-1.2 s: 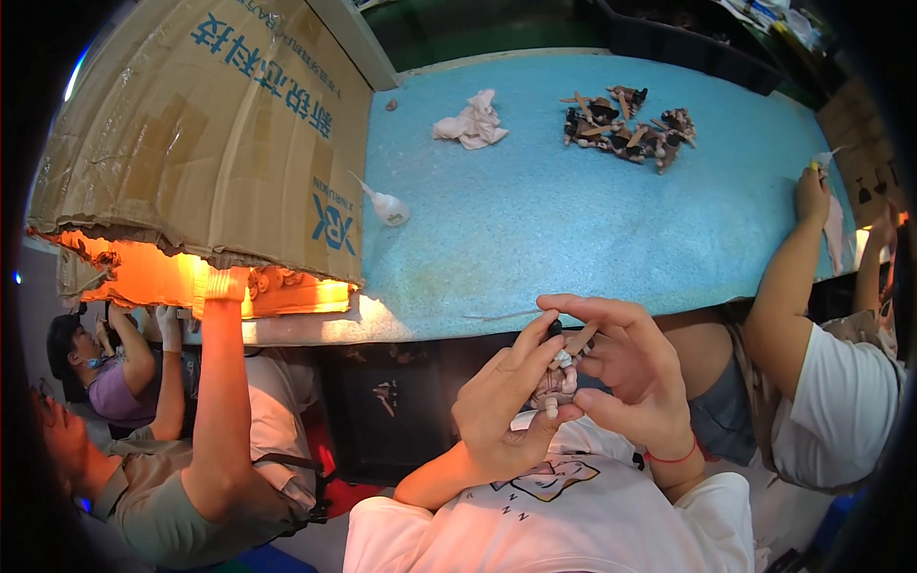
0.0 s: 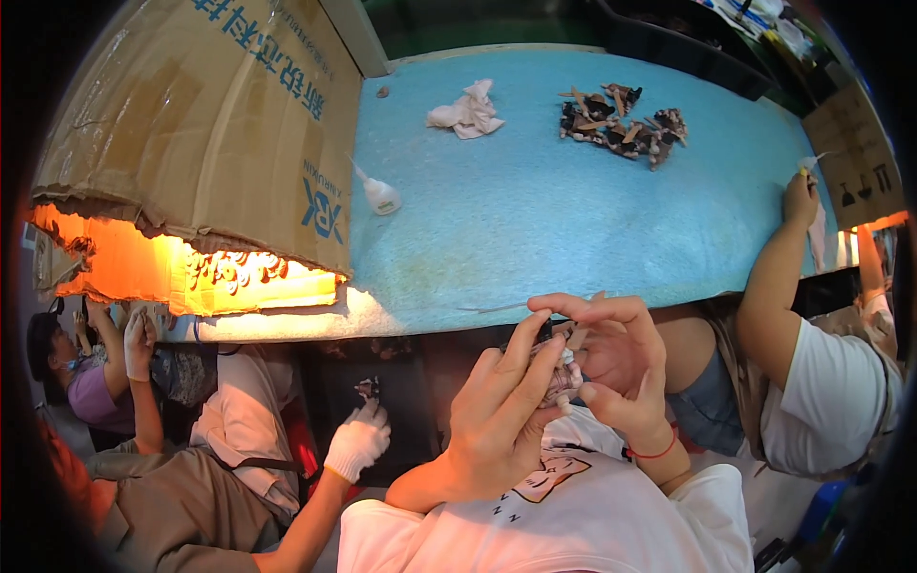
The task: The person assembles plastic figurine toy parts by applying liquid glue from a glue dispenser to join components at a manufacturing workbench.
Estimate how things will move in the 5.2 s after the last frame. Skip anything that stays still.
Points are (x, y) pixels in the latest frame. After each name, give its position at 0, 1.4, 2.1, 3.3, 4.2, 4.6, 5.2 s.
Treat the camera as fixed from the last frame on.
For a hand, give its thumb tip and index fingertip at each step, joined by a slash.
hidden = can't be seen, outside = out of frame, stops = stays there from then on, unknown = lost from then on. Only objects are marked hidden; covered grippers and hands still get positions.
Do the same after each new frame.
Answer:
small plastic figurine with tan blade: (563, 371) (547, 349) (540, 346) (535, 365) (536, 369) (535, 365) (538, 358)
left hand: (558, 395)/(552, 339) (536, 377)/(537, 318) (556, 382)/(533, 315) (520, 395)/(529, 335) (538, 400)/(528, 344) (533, 396)/(531, 339) (528, 393)/(530, 340)
right hand: (581, 393)/(579, 312) (567, 364)/(562, 271) (562, 353)/(552, 265) (559, 385)/(538, 290) (559, 376)/(525, 304) (561, 382)/(528, 301) (538, 393)/(556, 297)

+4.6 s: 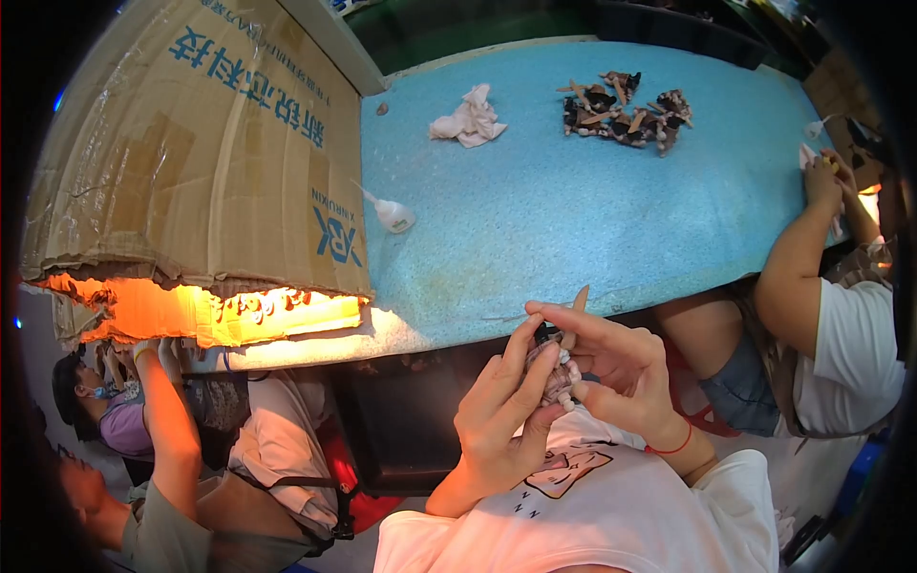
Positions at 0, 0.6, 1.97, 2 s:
small plastic figurine with tan blade: (560, 372) (561, 366) (570, 394) (570, 395)
left hand: (561, 401)/(554, 347) (555, 401)/(553, 347) (514, 396)/(563, 380) (515, 395)/(564, 381)
right hand: (587, 387)/(547, 310) (564, 401)/(574, 305) (577, 422)/(589, 378) (577, 425)/(592, 377)

